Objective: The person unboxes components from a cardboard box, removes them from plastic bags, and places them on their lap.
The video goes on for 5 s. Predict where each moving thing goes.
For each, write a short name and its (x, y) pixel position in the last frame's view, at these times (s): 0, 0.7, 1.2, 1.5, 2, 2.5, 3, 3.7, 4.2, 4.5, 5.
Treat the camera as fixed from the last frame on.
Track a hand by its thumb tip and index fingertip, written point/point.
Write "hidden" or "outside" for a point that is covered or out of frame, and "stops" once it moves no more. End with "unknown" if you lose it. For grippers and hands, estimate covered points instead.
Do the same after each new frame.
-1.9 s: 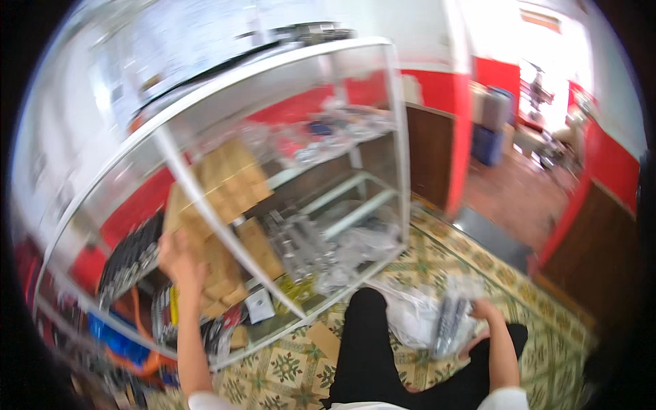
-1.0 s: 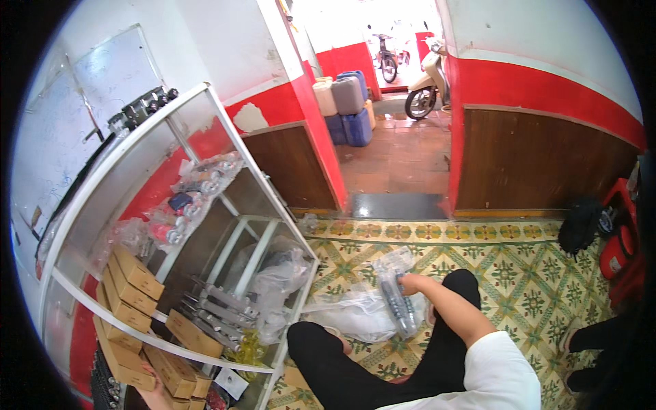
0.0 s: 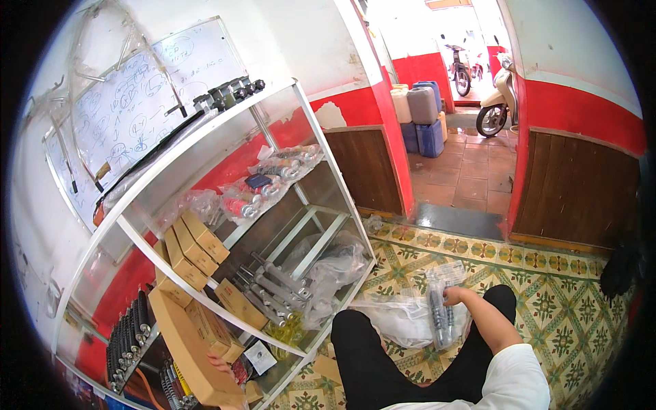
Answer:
long brown cardboard box: (195, 354) (317, 329) (340, 296) (344, 299) (329, 298) (324, 300) (311, 305) (313, 303) (305, 305) (290, 306) (304, 313)
bagged pair of shock absorbers: (443, 307) (417, 301) stops
shock absorber in plastic bag: hidden hidden hidden hidden hidden hidden (302, 301) (310, 292) (288, 298) hidden hidden
shock absorber in plastic bag: hidden hidden hidden hidden hidden hidden (316, 299) (326, 285) (312, 289) hidden hidden
left hand: (198, 361)/(204, 347) (312, 359)/(315, 345) (355, 336)/(331, 315) (354, 333)/(314, 305) (325, 310)/(277, 276) (308, 292)/(296, 261) (282, 260)/(277, 259) (294, 298)/(297, 295) (283, 304)/(268, 296) (281, 308)/(259, 304) (314, 334)/(279, 321)
right hand: (443, 307)/(444, 297) (340, 338)/(337, 316) (351, 322)/(347, 291) (347, 310)/(352, 263) (342, 307)/(352, 240) (333, 318)/(344, 244) (326, 298)/(329, 251) (351, 277)/(347, 245) (340, 281)/(342, 248) (283, 322)/(263, 322) (299, 332)/(268, 309)

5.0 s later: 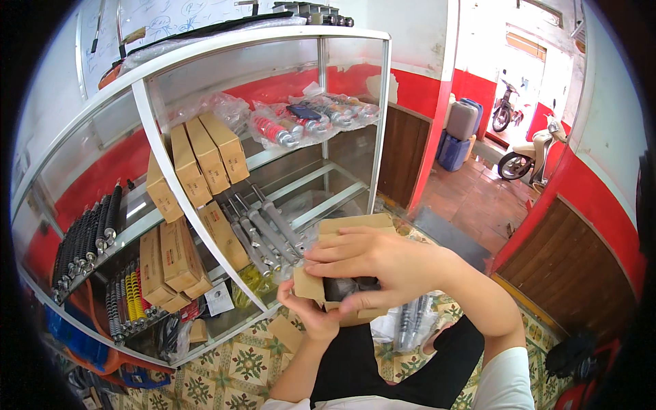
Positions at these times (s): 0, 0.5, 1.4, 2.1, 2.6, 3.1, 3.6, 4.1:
long brown cardboard box: (348, 282) (381, 277) (510, 342) (519, 331) (492, 304) (362, 310) (296, 319) (259, 308)
shock absorber in plastic bag: hidden hidden hidden (461, 358) (438, 351) (441, 358) (453, 354) (458, 357)
shock absorber in plastic bag: hidden hidden hidden (458, 370) (441, 369) (438, 378) (450, 374) (455, 377)
left hand: (347, 309)/(294, 279) (341, 315)/(339, 298) (451, 341)/(427, 333) (433, 332)/(403, 321) (367, 335)/(339, 324) (317, 385)/(323, 364) (285, 372)/(277, 354) (268, 333)/(259, 336)
right hand: (350, 306)/(317, 268) (371, 303)/(350, 245) (482, 357)/(479, 351) (477, 356)/(470, 350) (476, 351)/(472, 345) (489, 348)/(486, 343) (499, 345)/(495, 339) (503, 349)/(501, 342)

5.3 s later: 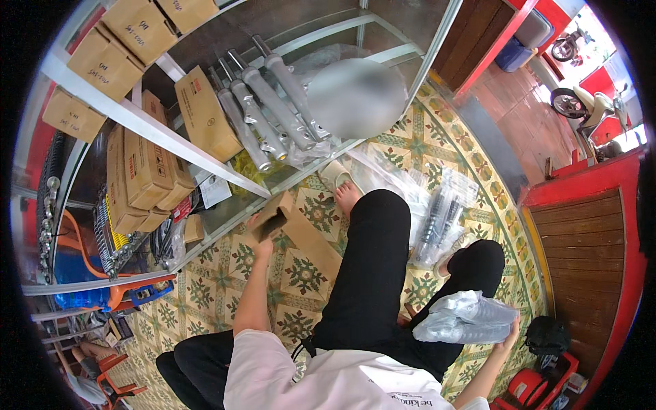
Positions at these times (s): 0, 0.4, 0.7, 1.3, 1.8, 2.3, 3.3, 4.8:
long brown cardboard box: (271, 218) (252, 190) (255, 185) stops
long brown cardboard box: (313, 244) (313, 244) (313, 244) (307, 229) (288, 235) (283, 229) (332, 209) (269, 221)
shock absorber in plastic bag: (472, 309) (473, 310) (474, 310) (481, 327) (474, 313) (470, 298) stops
shock absorber in plastic bag: (461, 330) (462, 331) (463, 333) (472, 347) (464, 335) (454, 321) (451, 326) (454, 327)
left hand: (258, 225)/(258, 221) (261, 209)/(255, 207) (264, 209)/(248, 211) (336, 254)/(316, 261) (302, 266)/(282, 260) (263, 190)/(251, 194) (317, 184)/(309, 168) (242, 209)/(239, 189)

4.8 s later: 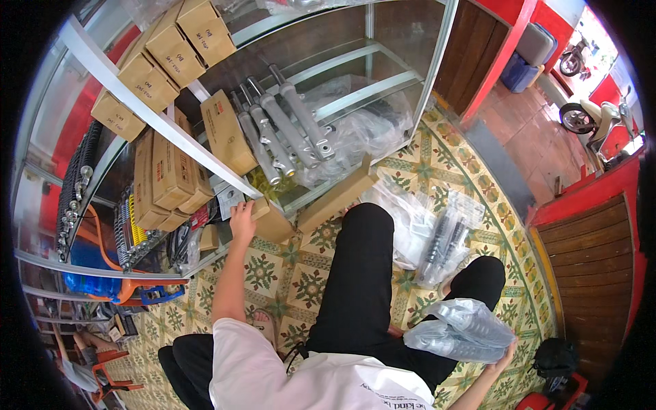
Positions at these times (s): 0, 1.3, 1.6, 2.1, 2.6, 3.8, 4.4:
shock absorber in plastic bag: (472, 320) (472, 320) (471, 320) (467, 327) (470, 343) (470, 322) (467, 335)
shock absorber in plastic bag: (454, 344) (454, 344) (454, 345) (450, 351) (454, 366) (453, 345) (451, 359)
left hand: (255, 221)/(254, 203) (243, 201)/(241, 198) (243, 203)/(237, 195) (298, 228)/(290, 211) (297, 237)/(298, 236) (255, 218)/(251, 214) (309, 230)/(303, 216)

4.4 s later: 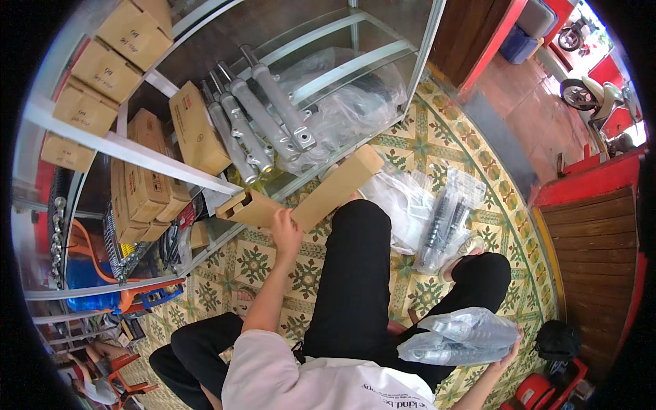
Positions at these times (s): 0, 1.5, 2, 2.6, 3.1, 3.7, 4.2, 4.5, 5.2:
long brown cardboard box: (336, 187) (338, 192) (333, 197) (328, 231) (304, 233) (264, 232) (263, 222) (257, 223) (265, 230)
shock absorber in plastic bag: (469, 326) (470, 347) (466, 332) (469, 318) stops
shock absorber in plastic bag: (453, 351) (454, 370) (450, 358) (451, 344) (455, 338) (455, 335) (454, 337) stops
left hand: (298, 223)/(290, 209) (353, 199)/(344, 166) (324, 225)/(318, 181) (342, 254)/(324, 226) (292, 240)/(291, 233) (238, 226)/(236, 223) (232, 219)/(230, 217) (231, 220)/(229, 217) (240, 232)/(220, 225)

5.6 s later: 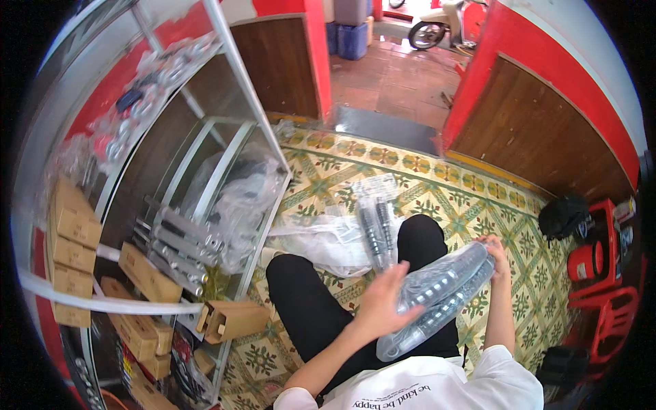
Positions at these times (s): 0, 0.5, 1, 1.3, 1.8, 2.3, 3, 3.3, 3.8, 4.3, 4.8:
shock absorber in plastic bag: (439, 282) (450, 279) (430, 272) (425, 272) (426, 272) (431, 272) (399, 275) (376, 305) (379, 297) stops
shock absorber in plastic bag: (443, 310) (466, 292) (457, 293) (454, 292) (455, 292) (457, 298) (458, 301) (461, 300) (472, 304) (473, 254) (389, 220)
left hand: (414, 309)/(403, 269) (440, 341)/(430, 292) (431, 338)/(411, 297) (428, 339)/(405, 299) (430, 338)/(407, 297) (432, 338)/(410, 297) (409, 308)/(402, 296) (387, 305)/(389, 307) (389, 303)/(390, 303) (394, 305)/(396, 306) (395, 302)/(394, 303)
right hand: (490, 248)/(490, 242) (481, 234)/(473, 225) (508, 247)/(496, 241) (482, 287)/(465, 304) (439, 331)/(439, 338) (439, 320)/(440, 322) (440, 318)/(451, 307) (443, 322)/(455, 309) (469, 321)/(469, 310) (472, 268)/(463, 258) (389, 237)/(391, 234)

